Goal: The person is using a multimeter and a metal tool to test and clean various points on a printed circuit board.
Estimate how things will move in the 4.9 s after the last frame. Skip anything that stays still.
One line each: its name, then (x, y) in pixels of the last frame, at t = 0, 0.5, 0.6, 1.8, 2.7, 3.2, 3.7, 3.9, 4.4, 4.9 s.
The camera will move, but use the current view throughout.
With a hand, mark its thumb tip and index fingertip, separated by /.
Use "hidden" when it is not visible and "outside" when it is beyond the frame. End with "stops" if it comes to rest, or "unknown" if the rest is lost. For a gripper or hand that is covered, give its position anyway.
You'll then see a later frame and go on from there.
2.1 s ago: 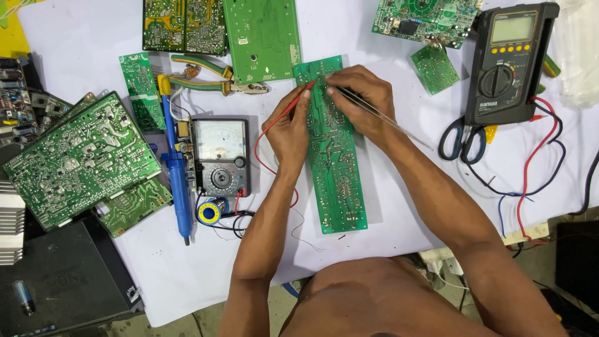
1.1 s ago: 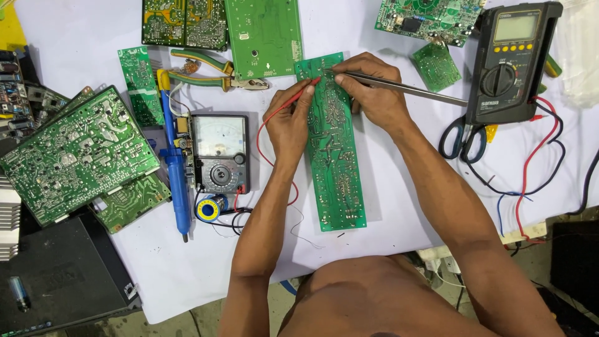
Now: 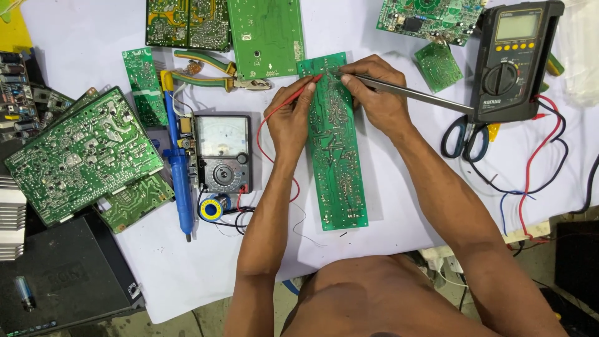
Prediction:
red multimeter probe: (298, 94) (300, 93) (299, 92) (292, 88) (297, 90) (297, 89) (303, 95) (303, 99) (305, 112) (309, 113)
long metal tweezers: (403, 91) (410, 82) (408, 88) (403, 86) (411, 82) (406, 103) (402, 99) (413, 94) (418, 131) (414, 118)
left hand: (311, 87)/(309, 77) (314, 88)/(313, 77) (311, 88)/(310, 79) (306, 82)/(306, 75) (312, 85)/(313, 81) (310, 85)/(308, 76) (320, 89)/(318, 78) (318, 95)/(318, 86) (323, 105)/(323, 96) (326, 105)/(324, 97)
right hand: (344, 77)/(341, 70) (344, 83)/(339, 74) (347, 77)/(344, 70) (341, 76)/(339, 69) (345, 79)/(342, 75) (355, 78)/(357, 67) (348, 79)/(350, 70) (351, 87)/(352, 79) (360, 109)/(359, 104) (356, 95)/(355, 93)

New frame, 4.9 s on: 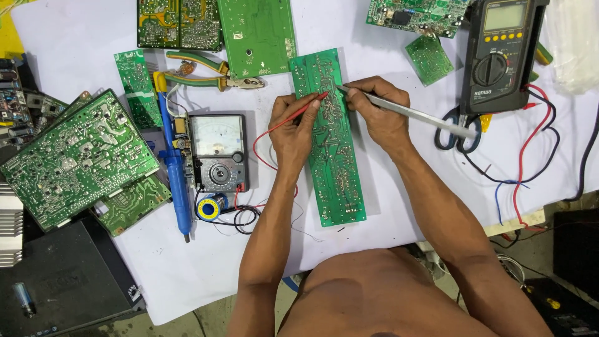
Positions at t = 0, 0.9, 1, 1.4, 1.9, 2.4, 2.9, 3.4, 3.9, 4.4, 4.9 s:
red multimeter probe: (302, 110) (300, 114) (300, 117) (304, 119) (302, 119) (302, 124) (299, 129) (302, 151) (307, 159) (305, 161) (304, 166)
long metal tweezers: (405, 111) (415, 119) (415, 118) (415, 118) (421, 114) (422, 113) (418, 124) (423, 145) (423, 146) (421, 149) (420, 159)
left hand: (318, 102)/(316, 93) (314, 108)/(316, 101) (316, 113)/(317, 107) (317, 116)/(318, 110) (316, 118)/(317, 110) (318, 124)/(321, 118) (316, 132)/(317, 127) (318, 149)/(318, 142) (321, 157)/(321, 151) (319, 158)/(320, 153) (319, 163)/(319, 161)
right hand: (348, 90)/(347, 89) (353, 106)/(351, 105) (352, 105)/(350, 106) (351, 107)/(349, 104) (357, 113)/(356, 113) (355, 115)/(353, 116) (349, 129)/(350, 124) (359, 140)/(356, 136) (357, 142)/(354, 140) (354, 150)/(353, 148) (355, 162)/(357, 160)

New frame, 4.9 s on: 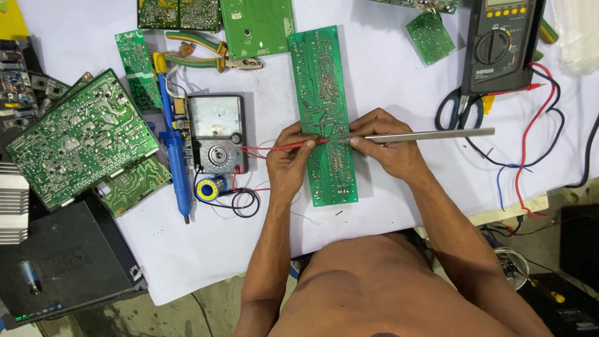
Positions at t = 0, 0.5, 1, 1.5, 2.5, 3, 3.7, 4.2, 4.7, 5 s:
red multimeter probe: (299, 144) (294, 139) (298, 146) (298, 146) (299, 148) (300, 154) (308, 179) (302, 141) (302, 146) (303, 148)
long metal tweezers: (416, 137) (413, 139) (414, 153) (412, 151) (409, 154) (395, 159) (403, 182) (399, 141) (411, 152) (411, 157)
long green circuit board: (324, 116) (324, 116) (324, 116) (324, 116) (324, 116) (324, 116) (325, 119) (315, 81) (316, 84) (317, 87)
left hand: (314, 142)/(314, 139) (306, 136)/(308, 132) (310, 144)/(310, 142) (309, 144)/(310, 142) (312, 147)/(314, 144) (315, 155)/(313, 152) (320, 173)/(321, 166) (311, 137)/(312, 131) (314, 143)/(315, 138) (313, 144)/(314, 138)
right hand: (351, 141)/(353, 139) (348, 143)/(348, 138) (355, 137)/(356, 133) (350, 138)/(351, 135) (347, 142)/(348, 137) (346, 134)/(347, 127) (351, 154)/(353, 147) (345, 122)/(345, 114) (353, 136)/(355, 132) (353, 132)/(356, 129)

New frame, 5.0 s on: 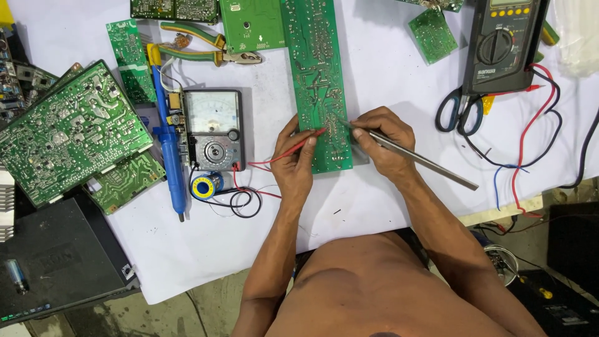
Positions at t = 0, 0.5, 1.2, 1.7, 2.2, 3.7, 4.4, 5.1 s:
red multimeter probe: (302, 144) (302, 147) (299, 151) (297, 156) (302, 152) (304, 155) (302, 153) (295, 144)
long metal tweezers: (412, 155) (409, 158) (405, 159) (399, 157) (393, 160) (421, 160) (414, 163) (402, 163)
left hand: (313, 140)/(314, 134) (313, 143)/(315, 140) (312, 144)/(314, 143) (309, 147)/(310, 146) (313, 145)/(316, 143) (317, 149)/(319, 147) (315, 146)/(318, 145) (305, 139)/(306, 136)
right hand: (354, 128)/(357, 126) (348, 139)/(351, 136) (349, 130)/(354, 128) (352, 129)/(353, 125) (348, 129)/(349, 123) (362, 139)/(363, 139) (357, 140)/(358, 138) (347, 139)/(347, 131)

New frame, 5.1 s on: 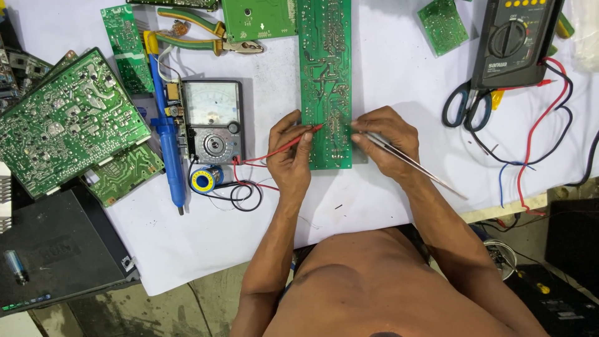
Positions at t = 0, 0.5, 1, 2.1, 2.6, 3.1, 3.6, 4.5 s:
long metal tweezers: (408, 160) (402, 165) (406, 158) (410, 155) (400, 153) (399, 155) (397, 157) (394, 155)
left hand: (309, 133)/(310, 130) (314, 134)/(315, 128) (313, 132)/(314, 128) (309, 127)/(311, 122) (315, 130)/(318, 126) stops
right hand: (352, 134)/(352, 126) (350, 135)/(351, 132) (349, 136)/(349, 131) (354, 127)/(356, 121) (357, 121)/(361, 113) (358, 123)/(360, 114) (360, 122)/(362, 112) (355, 123)/(358, 110)

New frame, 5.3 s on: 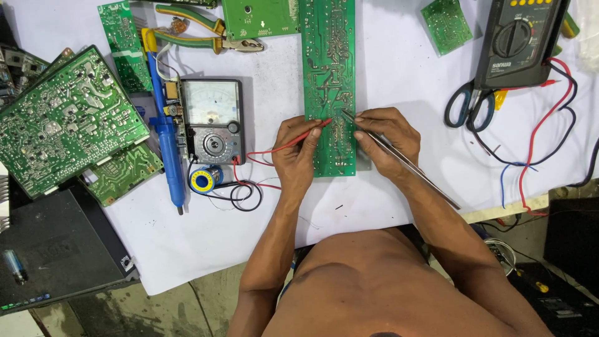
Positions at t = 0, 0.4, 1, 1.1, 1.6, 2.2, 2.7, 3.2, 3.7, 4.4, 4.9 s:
red multimeter probe: (305, 135) (307, 135) (305, 134) (303, 134) (303, 136) (304, 135) (303, 136) (302, 136) (299, 134) (293, 110) (286, 105)
long metal tweezers: (401, 158) (395, 164) (388, 161) (392, 168) (393, 167) (396, 167) (387, 169) (380, 162) (382, 168) (392, 146) (373, 141)
left hand: (317, 129)/(319, 124) (319, 131)/(320, 125) (317, 130)/(318, 123) (314, 128)/(317, 123) (315, 131)/(317, 127) (315, 130)/(317, 126) (314, 130)/(317, 125) (314, 131)/(319, 129) (307, 128)/(311, 125) (304, 103)/(305, 100) (295, 101)/(297, 95)
right hand: (354, 130)/(356, 121) (351, 138)/(352, 128) (353, 131)/(355, 119) (348, 139)/(349, 127) (350, 134)/(351, 122) (352, 138)/(352, 128) (347, 139)/(347, 130) (350, 132)/(348, 123) (343, 144)/(339, 137) (344, 115)/(342, 108) (331, 121)/(328, 116)

